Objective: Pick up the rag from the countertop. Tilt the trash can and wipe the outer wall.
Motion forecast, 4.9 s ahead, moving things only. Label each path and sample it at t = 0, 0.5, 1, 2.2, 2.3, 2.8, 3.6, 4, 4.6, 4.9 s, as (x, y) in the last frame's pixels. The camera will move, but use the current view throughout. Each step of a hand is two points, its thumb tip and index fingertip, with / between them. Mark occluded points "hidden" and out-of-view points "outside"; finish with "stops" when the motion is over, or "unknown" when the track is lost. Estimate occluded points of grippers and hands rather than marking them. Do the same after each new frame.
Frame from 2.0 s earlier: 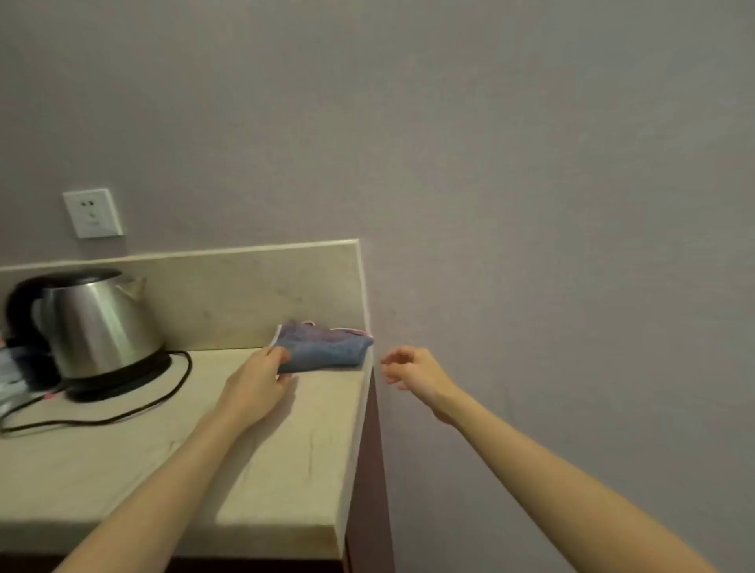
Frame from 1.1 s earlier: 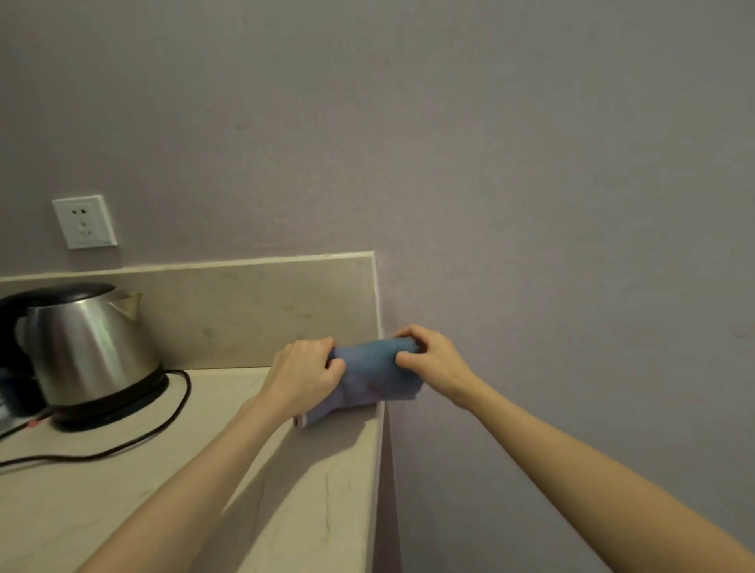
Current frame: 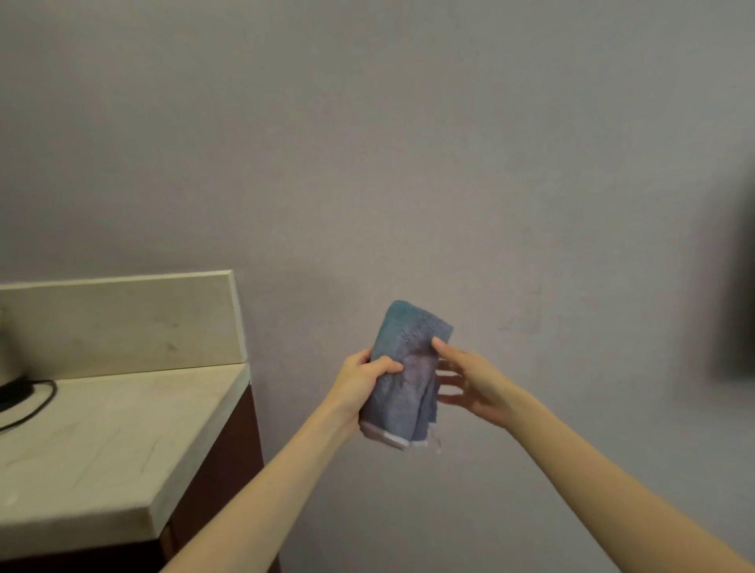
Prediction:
blue-purple rag with pink trim: (406, 375) (403, 402) (404, 519) outside outside outside outside outside outside outside
left hand: (401, 371)/(406, 361) (397, 405)/(396, 389) (358, 523)/(356, 514) outside outside outside outside outside outside outside
right hand: (426, 342)/(420, 357) (408, 374)/(410, 366) (403, 483)/(407, 474) outside outside outside outside outside outside outside

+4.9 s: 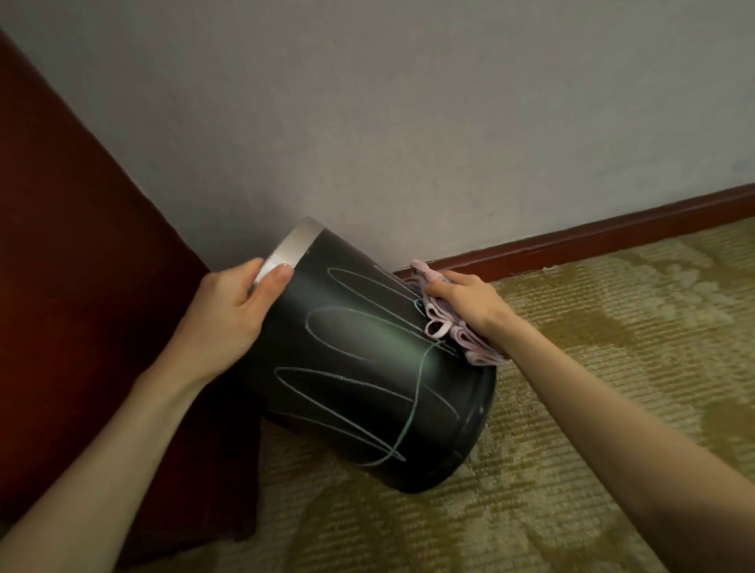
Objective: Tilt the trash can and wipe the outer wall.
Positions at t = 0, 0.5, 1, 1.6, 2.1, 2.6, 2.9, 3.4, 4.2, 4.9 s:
blue-purple rag with pink trim: (452, 318) (445, 325) (433, 363) (430, 330) (445, 312) (408, 336) (401, 348) (429, 319) (378, 325) (428, 314)
black trash can with silver rim: (360, 360) (356, 357) (344, 344) (351, 350) (367, 355) (345, 345) (350, 344) (378, 363) (369, 354) (380, 343)
left hand: (283, 263)/(277, 303) (276, 249)/(269, 294) (285, 237)/(282, 280) (280, 255)/(289, 293) (286, 263)/(281, 292) (271, 257)/(267, 284) (274, 266)/(277, 295) (304, 292)/(298, 320) (293, 268)/(280, 302) (361, 248)/(335, 287)
right hand: (425, 285)/(422, 283) (433, 289)/(435, 280) (466, 341)/(456, 304) (408, 286)/(426, 263) (406, 271)/(409, 292) (391, 311)/(411, 275) (376, 353)/(406, 301) (392, 264)/(399, 291) (357, 317)/(383, 267) (422, 260)/(419, 261)

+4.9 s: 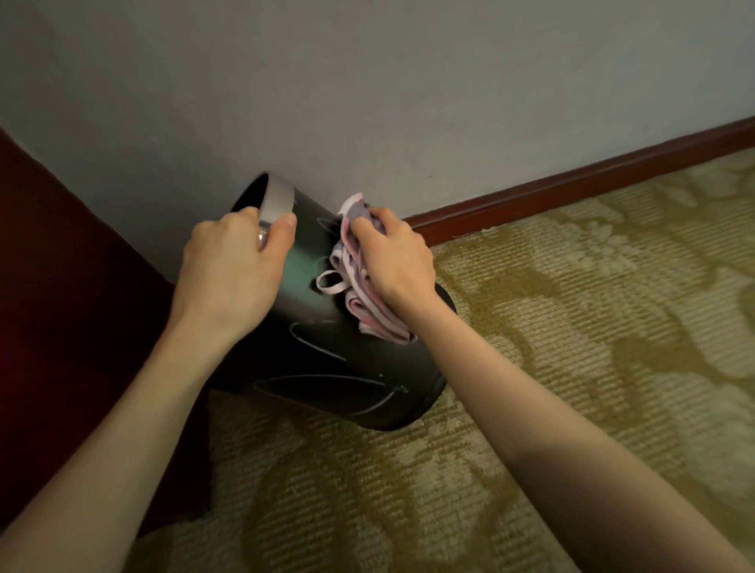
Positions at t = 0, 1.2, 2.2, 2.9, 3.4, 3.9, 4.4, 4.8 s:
blue-purple rag with pink trim: (368, 274) (370, 288) (356, 270) (300, 297) (311, 274) (330, 253) (292, 254) (298, 267)
black trash can with silver rim: (330, 313) (292, 315) (295, 329) (297, 321) (304, 324) (296, 333) (305, 325) (306, 318)
left hand: (290, 205)/(266, 248) (215, 212)/(215, 247) (221, 253)/(220, 297) (232, 223)/(226, 271) (247, 226)/(232, 281) (247, 240)/(235, 297) (236, 209)/(251, 259) (245, 208)/(271, 247)
right hand: (357, 218)/(356, 222) (358, 256)/(367, 232) (322, 220)/(332, 246) (264, 320)/(294, 255) (287, 248)/(309, 201) (291, 187)/(310, 226) (253, 240)/(267, 196) (277, 256)/(277, 205)

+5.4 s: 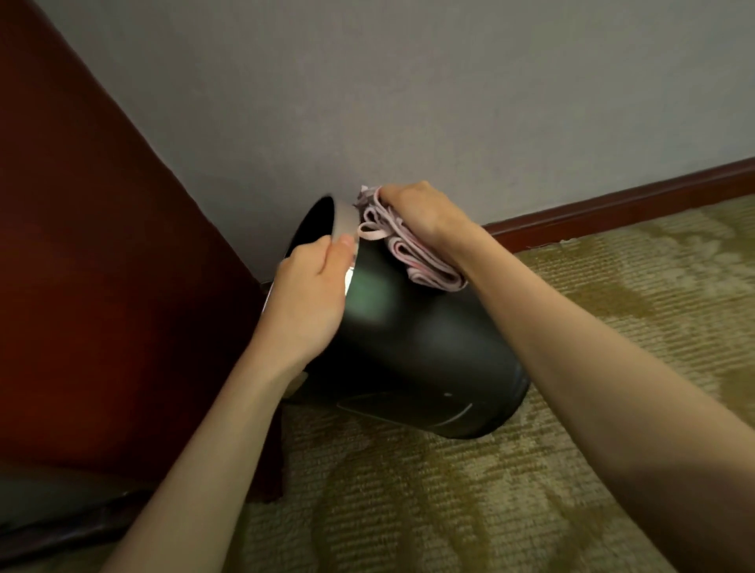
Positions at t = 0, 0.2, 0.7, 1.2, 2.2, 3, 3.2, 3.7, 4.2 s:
blue-purple rag with pink trim: (408, 245) (406, 253) (415, 294) (514, 323) (558, 402) (498, 317) (495, 310) (471, 302) (461, 329)
black trash can with silver rim: (395, 331) (391, 325) (370, 318) (407, 316) (495, 340) (410, 349) (408, 345) (385, 327) (376, 320)
left hand: (344, 223)/(343, 268) (323, 218)/(325, 265) (279, 218)/(291, 257) (409, 211)/(391, 248) (480, 377)/(422, 365) (353, 222)/(318, 297) (377, 259)/(325, 292) (322, 217)/(289, 268) (320, 212)/(290, 265)
right hand: (384, 191)/(386, 225) (388, 200)/(394, 230) (395, 297)/(401, 253) (516, 294)/(508, 267) (568, 359)/(560, 341) (470, 276)/(445, 276) (459, 266)/(440, 278) (450, 258)/(432, 254) (430, 331)/(445, 285)

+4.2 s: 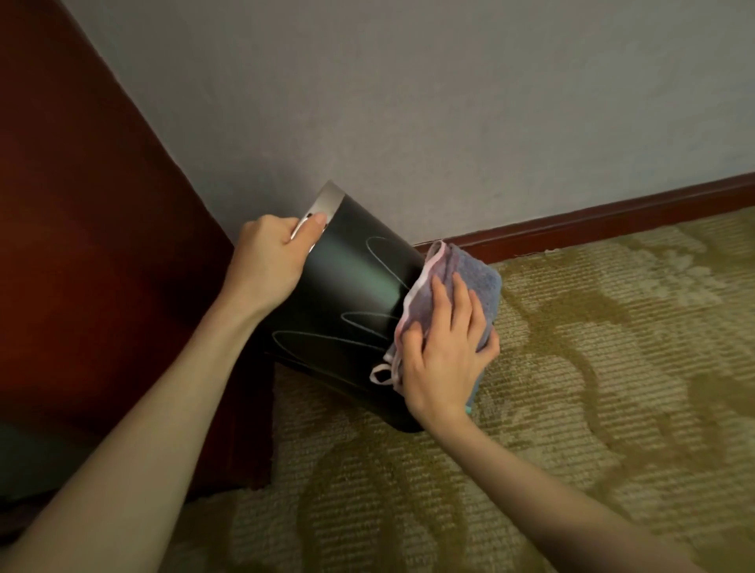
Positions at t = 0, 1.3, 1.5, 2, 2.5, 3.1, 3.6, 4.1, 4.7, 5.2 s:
blue-purple rag with pink trim: (444, 321) (443, 319) (435, 324) (437, 291) (440, 288) (402, 297) (421, 267) (430, 271) (394, 273) (396, 256)
black trash can with silver rim: (366, 310) (371, 309) (374, 308) (376, 309) (377, 315) (379, 306) (386, 314) (382, 319) (394, 300) (382, 310)
left hand: (318, 208)/(289, 256) (323, 209)/(288, 254) (329, 208)/(294, 253) (325, 220)/(292, 271) (328, 226)/(290, 276) (339, 205)/(307, 244) (363, 224)/(326, 270) (378, 240)/(341, 295) (364, 191)/(355, 229) (346, 214)/(333, 260)
right hand: (415, 321)/(431, 281) (420, 318)/(435, 278) (395, 336)/(417, 292) (422, 255)/(423, 251) (416, 233)/(417, 252) (362, 309)/(383, 265) (403, 229)/(402, 225) (415, 211)/(408, 230) (354, 281)/(376, 243) (388, 203)/(380, 219)

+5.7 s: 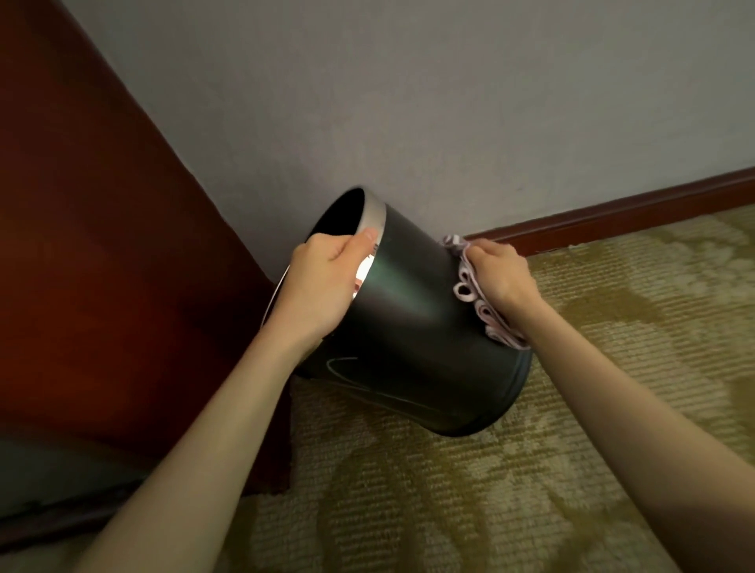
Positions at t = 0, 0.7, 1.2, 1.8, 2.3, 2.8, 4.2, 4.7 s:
blue-purple rag with pink trim: (481, 295) (546, 377) (563, 408) (600, 394) (628, 350) (581, 316) (478, 341) (491, 323)
black trash can with silver rim: (403, 319) (451, 335) (476, 356) (481, 362) (455, 365) (407, 333) (396, 319) (407, 327)
left hand: (371, 224)/(355, 272) (547, 260)/(495, 305) (596, 366)/(556, 381) (493, 419)/(426, 407) (482, 291)/(423, 346) (358, 213)/(350, 244) (362, 202)/(343, 242) (362, 230)/(346, 269)
right hand: (469, 249)/(457, 265) (543, 330)/(538, 328) (565, 368)/(567, 364) (623, 358)/(606, 332) (669, 333)/(650, 302) (604, 286)/(601, 287) (477, 327)/(499, 295) (494, 270)/(474, 278)

